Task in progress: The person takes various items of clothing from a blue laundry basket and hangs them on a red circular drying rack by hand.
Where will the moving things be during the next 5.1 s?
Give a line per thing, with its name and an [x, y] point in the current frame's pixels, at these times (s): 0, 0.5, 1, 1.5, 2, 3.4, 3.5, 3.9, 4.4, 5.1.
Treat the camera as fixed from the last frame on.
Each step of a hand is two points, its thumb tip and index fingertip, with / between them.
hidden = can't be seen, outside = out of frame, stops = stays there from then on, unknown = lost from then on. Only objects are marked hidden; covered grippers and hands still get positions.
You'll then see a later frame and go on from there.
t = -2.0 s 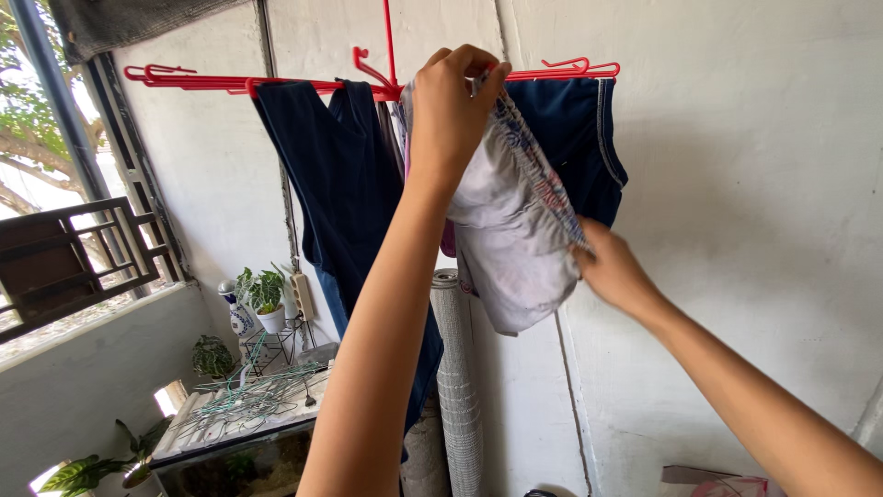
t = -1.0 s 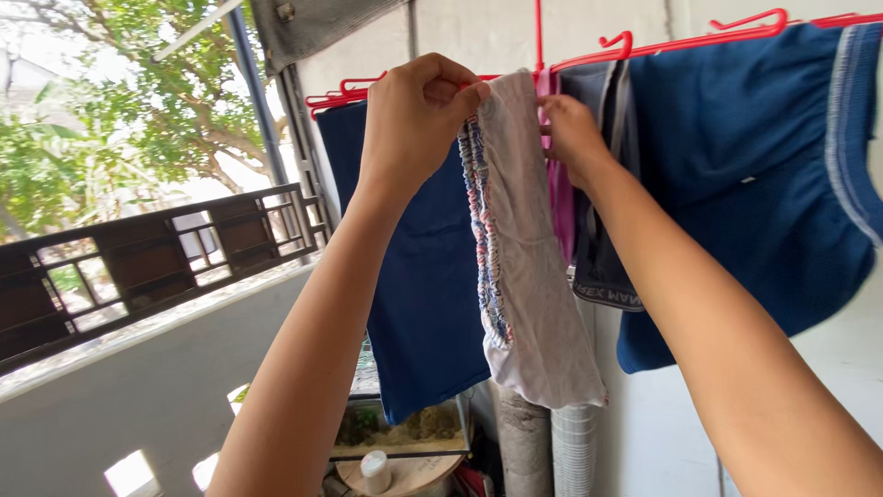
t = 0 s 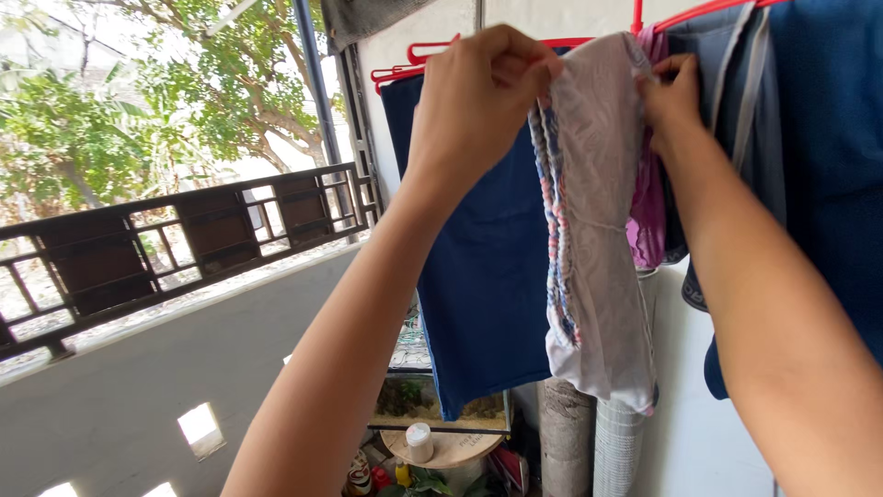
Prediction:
pale grey shorts with patterned waistband: [596, 228] [580, 214] [621, 232] [612, 297] stops
red circular drying rack: [637, 34] [631, 42] [619, 54] [584, 81] hidden hidden hidden hidden hidden hidden
left hand: [546, 65]/[543, 64] [586, 17]/[554, 35] [628, 62]/[614, 60] [626, 198]/[598, 111] outside outside outside outside outside outside
right hand: [637, 76]/[660, 64] [647, 200]/[656, 180] [645, 219]/[659, 177] [630, 340]/[651, 276] outside outside outside outside outside outside

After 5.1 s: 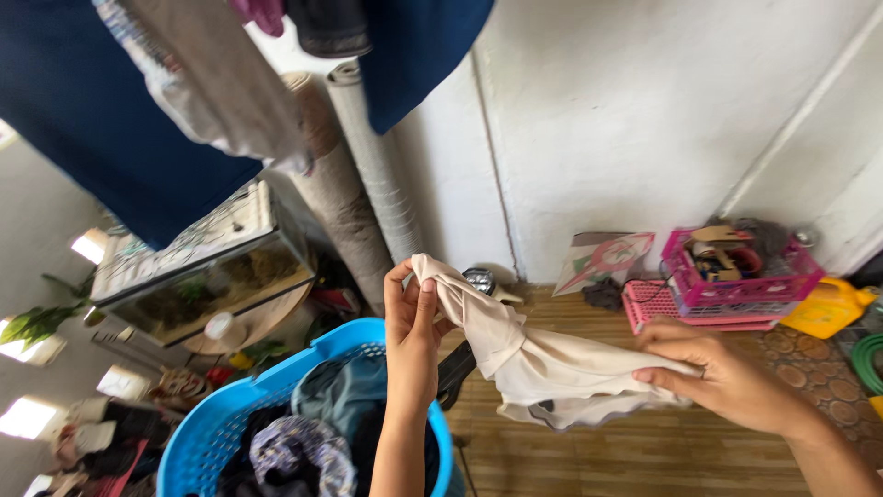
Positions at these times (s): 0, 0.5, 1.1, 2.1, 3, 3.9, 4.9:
cream underwear: [552, 362] [698, 320] [702, 250] [559, 123] [540, 140] [672, 151] [688, 123]
left hand: [427, 283]/[426, 263] [637, 268]/[643, 256] [592, 215]/[611, 181] [529, 184]/[535, 201] [474, 103]/[482, 130] [614, 168]/[601, 191] [645, 87]/[610, 87]
right hand: [642, 384]/[652, 378] [693, 350]/[663, 325] [725, 227]/[717, 232] [613, 54]/[617, 43] [551, 111]/[538, 132] [597, 96]/[603, 122] [661, 50]/[648, 77]

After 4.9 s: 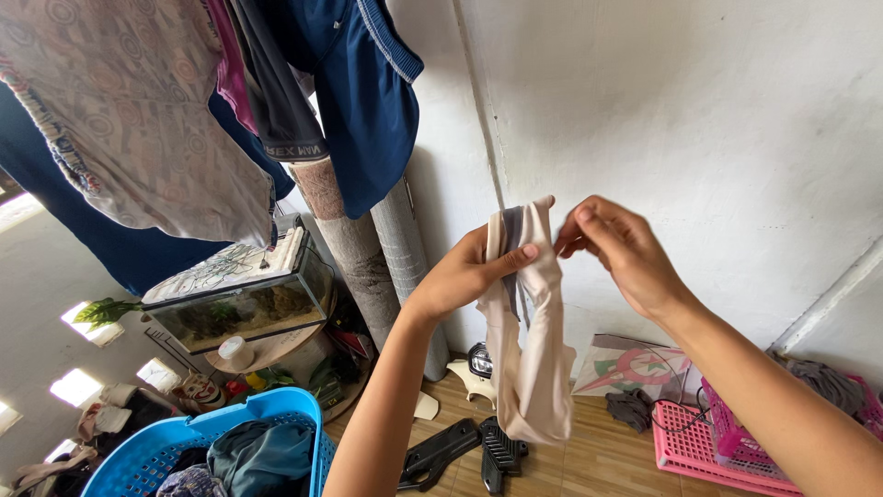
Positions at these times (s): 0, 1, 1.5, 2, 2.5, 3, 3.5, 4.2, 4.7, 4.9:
cream underwear: [531, 318] [589, 243] [618, 232] [579, 115] [407, 21] outside [317, 21] outside [243, 23] [239, 13]
left hand: [539, 251]/[535, 231] [429, 246]/[443, 247] [474, 234]/[490, 249] [438, 103]/[450, 106] outside outside outside outside outside outside
right hand: [583, 208]/[573, 231] [681, 137]/[660, 145] [668, 107]/[653, 91] [587, 14]/outside outside outside outside outside outside outside

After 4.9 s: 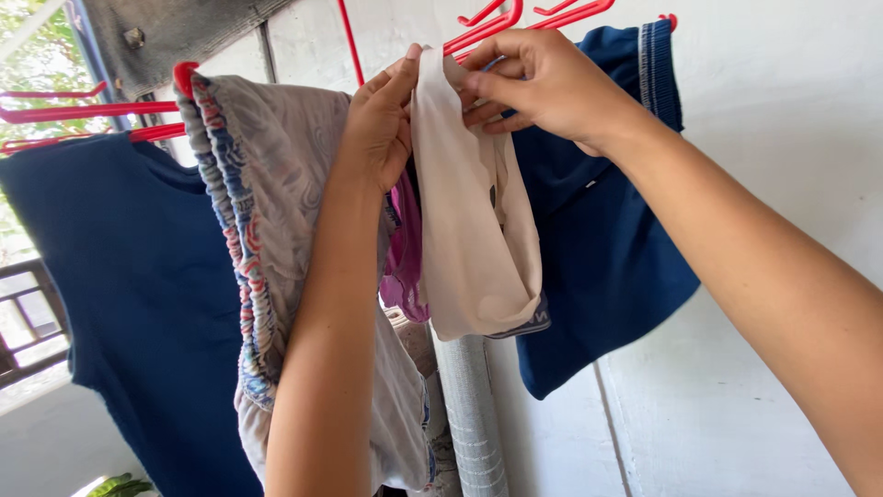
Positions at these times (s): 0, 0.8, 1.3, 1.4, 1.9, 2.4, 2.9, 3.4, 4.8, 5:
cream underwear: [472, 207] [403, 214] [374, 234] [370, 237] [364, 234] [374, 252] [385, 272] hidden hidden hidden
left hand: [408, 50]/[430, 60] [340, 111]/[348, 108] [345, 213]/[349, 210] [340, 220]/[346, 217] [349, 260]/[365, 253] [377, 310]/[379, 299] [452, 464]/[456, 450] outside outside outside
right hand: [467, 77]/[455, 78] [433, 135]/[440, 124] [417, 236]/[379, 215] [420, 257]/[391, 237] [418, 299]/[400, 276] [433, 342]/[420, 308] [553, 438]/[541, 402] outside outside outside

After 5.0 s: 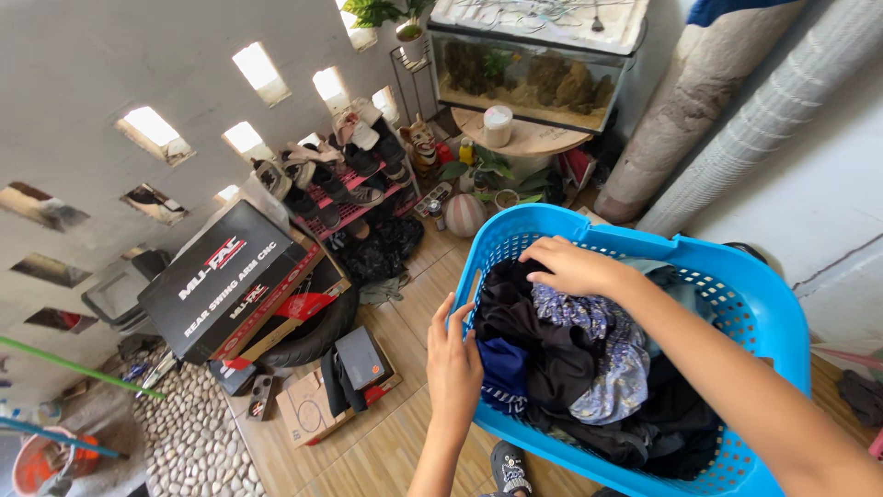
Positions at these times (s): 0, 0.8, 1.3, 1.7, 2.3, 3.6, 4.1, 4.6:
large black garment: [545, 345] [570, 374] [621, 384] [601, 379] [587, 351] [700, 347] [775, 332] [629, 365]
left hand: [468, 335]/[468, 304] [463, 331]/[463, 300] [471, 335]/[471, 303] [473, 333]/[471, 301] [478, 328]/[474, 299] [589, 283]/[564, 262] [539, 272]/[541, 230] [517, 327]/[513, 298]
right hand: [528, 282]/[521, 261] [542, 365]/[523, 326] [693, 462]/[645, 408] [624, 386]/[601, 344] [622, 276]/[614, 254] outside outside [652, 341]/[645, 322]

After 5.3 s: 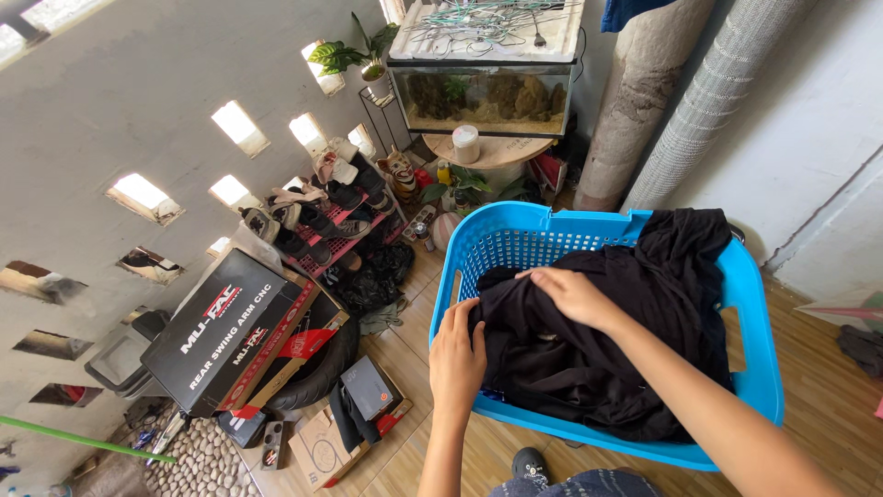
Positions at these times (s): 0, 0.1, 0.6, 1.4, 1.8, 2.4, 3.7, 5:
large black garment: [600, 338] [597, 338] [707, 288] [596, 329] [505, 330] [549, 333] stops
blue floral patterned garment: [658, 371] [658, 371] [658, 371] [597, 374] [579, 375] [582, 372] hidden hidden
olive green garment: [579, 274] [579, 274] [579, 274] [579, 274] [579, 274] [616, 301] [506, 256] [496, 263]
dark purple garment: [592, 265] [592, 265] [592, 265] hidden hidden hidden [587, 315] [575, 317]
left hand: [480, 322]/[472, 301] [479, 323]/[470, 297] [477, 317]/[468, 294] [473, 316]/[464, 293] [469, 312]/[462, 287] [495, 325]/[488, 298] [453, 322]/[442, 281] [502, 319]/[501, 301]
right hand: [533, 279]/[527, 280] [561, 263]/[550, 263] [874, 193]/[825, 180] [631, 308]/[678, 269] [498, 362]/[483, 342] [637, 304]/[637, 281] [494, 370]/[511, 314] [634, 341]/[674, 305]

